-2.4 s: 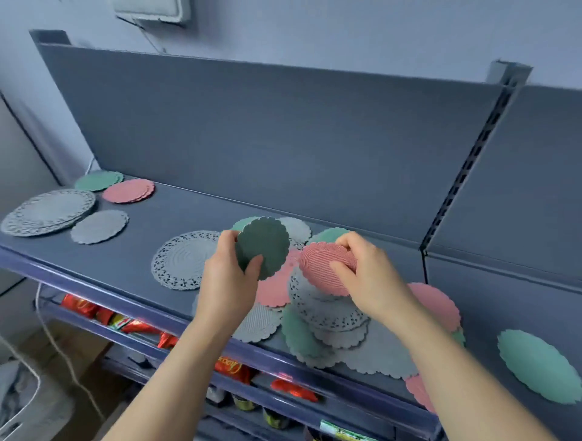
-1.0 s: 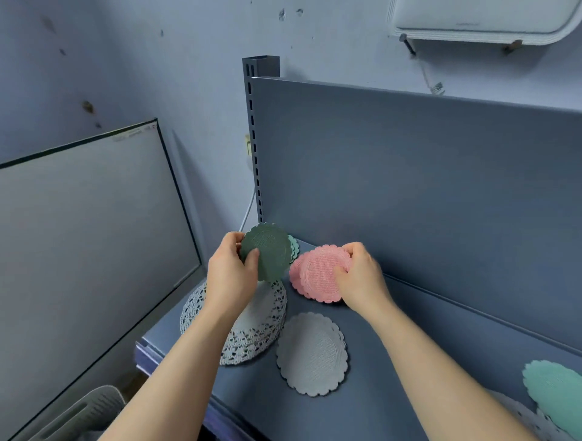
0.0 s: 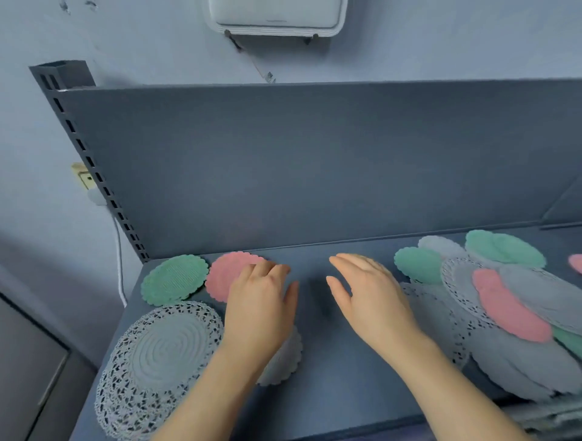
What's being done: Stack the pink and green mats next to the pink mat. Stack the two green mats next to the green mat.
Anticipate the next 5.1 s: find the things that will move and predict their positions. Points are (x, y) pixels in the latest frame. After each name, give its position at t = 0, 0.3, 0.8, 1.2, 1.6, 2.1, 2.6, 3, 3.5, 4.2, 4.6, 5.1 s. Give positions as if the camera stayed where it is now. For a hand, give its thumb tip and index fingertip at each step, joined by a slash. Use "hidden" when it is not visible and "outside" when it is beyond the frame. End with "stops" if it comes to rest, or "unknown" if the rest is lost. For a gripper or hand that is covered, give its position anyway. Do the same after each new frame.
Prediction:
pink scalloped mat: (577, 263) (577, 263) (577, 263) (577, 263) outside outside (538, 313) (371, 387) (237, 326) (240, 275) (228, 274) (228, 274)
green scalloped mat: outside outside outside outside outside outside outside (465, 339) (327, 292) (264, 237) (180, 264) (182, 273)
left hand: (291, 286)/(286, 278) (454, 320)/(443, 310) outside outside outside outside outside (410, 408)/(401, 407) (235, 340)/(223, 328) (225, 271)/(207, 261) (140, 291)/(132, 289) (164, 287)/(158, 278)
right hand: (332, 281)/(335, 270) (500, 313)/(496, 294) outside outside outside outside outside (472, 323)/(476, 322) (334, 278)/(334, 270) (273, 229)/(271, 218) (186, 256)/(187, 237) (196, 260)/(207, 248)

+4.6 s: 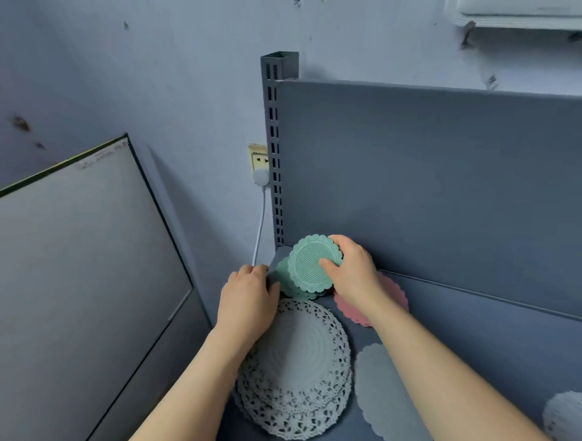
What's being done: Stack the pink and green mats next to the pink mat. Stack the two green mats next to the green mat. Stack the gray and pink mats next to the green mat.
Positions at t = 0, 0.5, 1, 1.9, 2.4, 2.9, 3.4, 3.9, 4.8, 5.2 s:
green scalloped mat: outside outside outside outside outside outside outside (343, 300) (297, 273) hidden
green scalloped mat: outside outside outside outside outside outside outside (446, 315) (330, 262) (307, 269)
left hand: (276, 277)/(268, 271) (302, 284)/(296, 272) outside/(560, 417) outside outside outside outside (323, 308)/(322, 282) (283, 265)/(278, 256) (283, 283)/(280, 282)
right hand: (323, 258)/(326, 238) (339, 268)/(349, 258) outside outside outside outside outside (468, 312)/(464, 297) (342, 256)/(339, 237) (322, 262)/(334, 260)

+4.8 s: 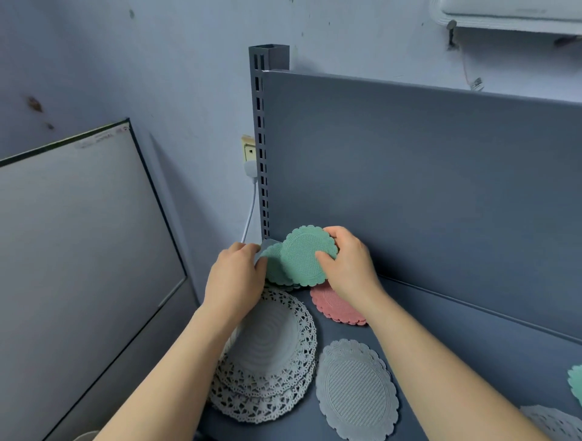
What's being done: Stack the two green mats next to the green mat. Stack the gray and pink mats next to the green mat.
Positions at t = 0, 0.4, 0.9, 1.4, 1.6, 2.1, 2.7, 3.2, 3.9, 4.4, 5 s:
green scalloped mat: (308, 256) (287, 262) stops
gray scalloped mat: outside outside outside outside outside outside outside outside outside (354, 378) (355, 381)
pink scalloped mat: outside outside outside outside outside outside outside outside outside (423, 344) (347, 288)
left hand: (261, 255)/(259, 246) (260, 272)/(257, 271) (341, 320)/(339, 314) outside outside outside outside outside outside (341, 363)/(330, 334) (328, 326)/(317, 312)
right hand: (321, 251)/(319, 232) (303, 256)/(315, 255) (394, 328)/(408, 310) outside unknown

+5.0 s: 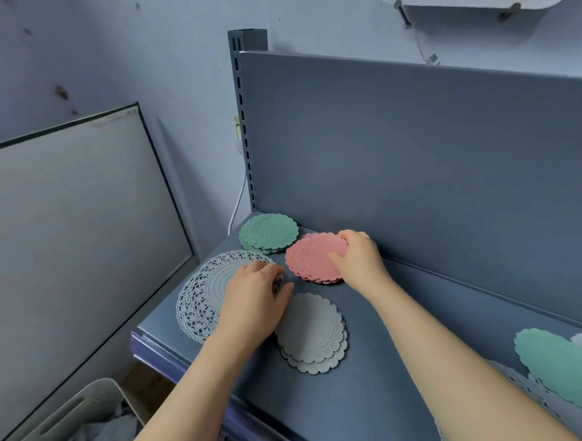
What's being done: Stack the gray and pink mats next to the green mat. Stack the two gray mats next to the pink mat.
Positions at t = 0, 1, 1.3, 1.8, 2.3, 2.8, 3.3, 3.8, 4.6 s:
gray scalloped mat: outside outside outside outside outside outside outside (309, 335) (310, 329)
gray lace-edged mat: outside outside outside outside outside outside outside (435, 334) (235, 279)
left hand: (292, 280)/(285, 269) outside outside outside outside outside outside (305, 337)/(284, 298) (205, 282)/(189, 256)
right hand: (333, 253)/(339, 234) outside outside outside outside outside outside (465, 324)/(469, 296) (259, 277)/(278, 262)

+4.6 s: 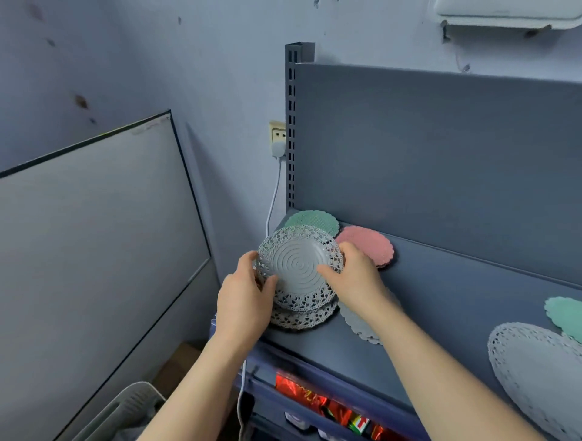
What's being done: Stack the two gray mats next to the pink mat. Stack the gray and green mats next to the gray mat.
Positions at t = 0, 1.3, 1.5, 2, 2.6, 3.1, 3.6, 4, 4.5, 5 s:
gray scalloped mat: outside outside outside outside outside outside (479, 404) (374, 305) (365, 307) (365, 307)
green scalloped mat: outside outside outside outside outside outside (581, 364) (464, 295) (389, 248) (319, 219)
left hand: (275, 271)/(256, 248) outside outside outside outside outside (469, 392)/(449, 369) (367, 294)/(353, 274) (360, 261)/(344, 240) (300, 213)/(296, 210)
right hand: (321, 264)/(334, 251) outside outside outside outside outside outside (487, 291)/(475, 278) (402, 245)/(397, 235) (333, 219)/(337, 206)

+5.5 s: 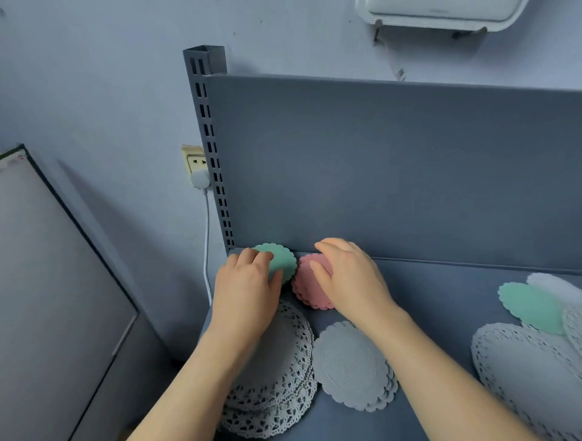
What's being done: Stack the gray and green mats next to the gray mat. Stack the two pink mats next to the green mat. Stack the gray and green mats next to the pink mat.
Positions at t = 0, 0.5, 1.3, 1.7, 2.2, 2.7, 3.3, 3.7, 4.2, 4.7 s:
pink scalloped mat: outside outside outside outside outside (395, 294) (331, 280) hidden hidden hidden
pink scalloped mat: outside outside outside outside outside (510, 297) (376, 263) (330, 275) stops
left hand: (274, 275)/(266, 264) (521, 362)/(503, 350) outside outside (570, 327)/(573, 319) (376, 292)/(369, 269) (314, 275)/(305, 264) (324, 278)/(314, 263) (475, 313)/(463, 298) outside
right hand: (317, 256)/(319, 250) (577, 352)/(568, 330) outside outside outside (528, 289)/(519, 281) (388, 257)/(380, 247) (340, 265)/(342, 246) (527, 305)/(517, 285) outside

